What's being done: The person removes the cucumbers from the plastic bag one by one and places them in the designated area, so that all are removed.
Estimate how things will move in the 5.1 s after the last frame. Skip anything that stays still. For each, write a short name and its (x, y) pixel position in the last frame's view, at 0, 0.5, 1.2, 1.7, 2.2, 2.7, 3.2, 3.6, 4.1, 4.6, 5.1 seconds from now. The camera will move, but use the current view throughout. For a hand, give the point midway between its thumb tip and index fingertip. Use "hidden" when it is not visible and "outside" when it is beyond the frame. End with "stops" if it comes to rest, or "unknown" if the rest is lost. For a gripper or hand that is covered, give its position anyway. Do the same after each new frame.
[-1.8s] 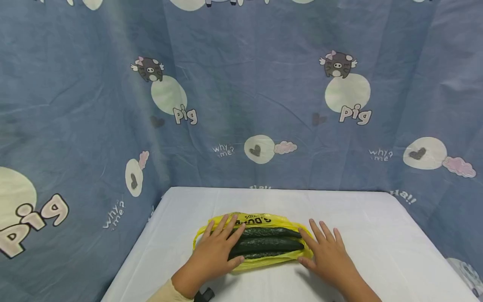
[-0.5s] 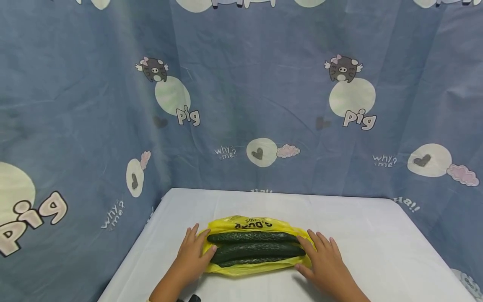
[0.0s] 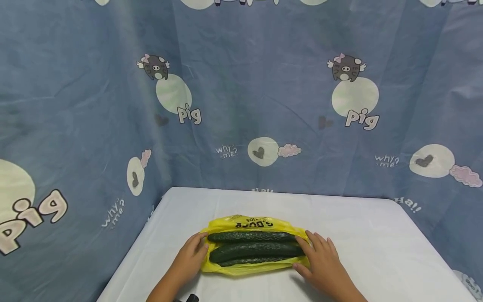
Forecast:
dark green cucumber: (259, 247) (259, 247) (259, 247) (259, 247) (259, 247) (259, 247) (260, 246) (261, 246) (261, 247) (265, 246) (272, 242)
right hand: (286, 249) (276, 242) (259, 241) (248, 245) (244, 244) (243, 248) (245, 249) (245, 250) (245, 250) (249, 247) (256, 243)

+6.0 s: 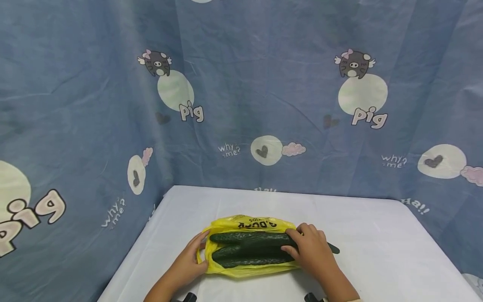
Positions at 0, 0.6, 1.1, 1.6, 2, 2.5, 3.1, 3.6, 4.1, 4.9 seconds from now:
dark green cucumber: (291, 240) (301, 240) (313, 241) (325, 242) (336, 243) (345, 244) (358, 245) (363, 247) (367, 247) (369, 249)
right hand: (276, 240) (288, 241) (299, 240) (310, 242) (319, 243) (329, 243) (338, 244) (343, 244) (348, 245) (352, 246)

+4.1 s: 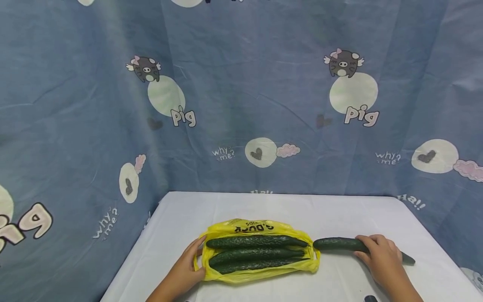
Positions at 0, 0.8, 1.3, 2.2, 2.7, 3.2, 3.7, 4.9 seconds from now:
right hand: (347, 245) (351, 246) (350, 245) (348, 242) (344, 241) (335, 240) (323, 239) (290, 235)

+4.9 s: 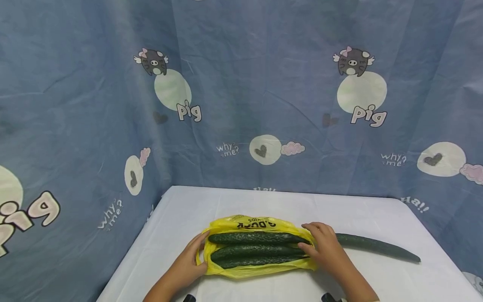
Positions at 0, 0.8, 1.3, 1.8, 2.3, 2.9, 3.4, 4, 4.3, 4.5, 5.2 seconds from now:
right hand: (292, 233) (275, 232) (268, 235) (259, 237) (250, 236) (243, 239) stops

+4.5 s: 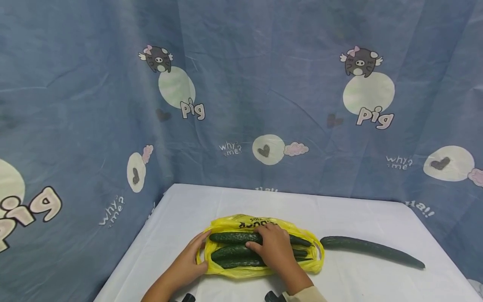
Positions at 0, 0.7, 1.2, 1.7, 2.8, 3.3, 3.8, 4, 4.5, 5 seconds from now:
bumpy green cucumber with stem: (260, 238) (261, 238) (261, 238) (262, 238) (259, 238) (265, 235) (272, 231) (276, 231) (285, 232) (298, 234)
right hand: (242, 237) (243, 238) (244, 238) (244, 238) (244, 238) (248, 235) (255, 231) (258, 230) (267, 230) (280, 233)

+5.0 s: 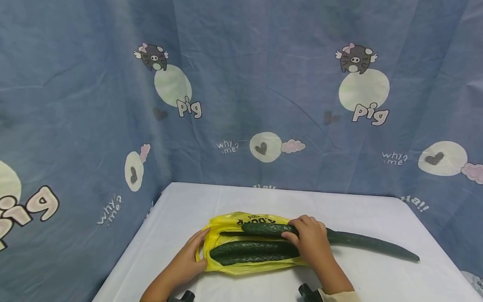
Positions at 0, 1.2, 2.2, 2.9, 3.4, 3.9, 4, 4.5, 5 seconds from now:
bumpy green cucumber with stem: (295, 231) (329, 238) (352, 246) (368, 253) (373, 256) stops
right hand: (277, 229) (309, 234) (330, 242) (345, 246) (350, 249) (350, 251) stops

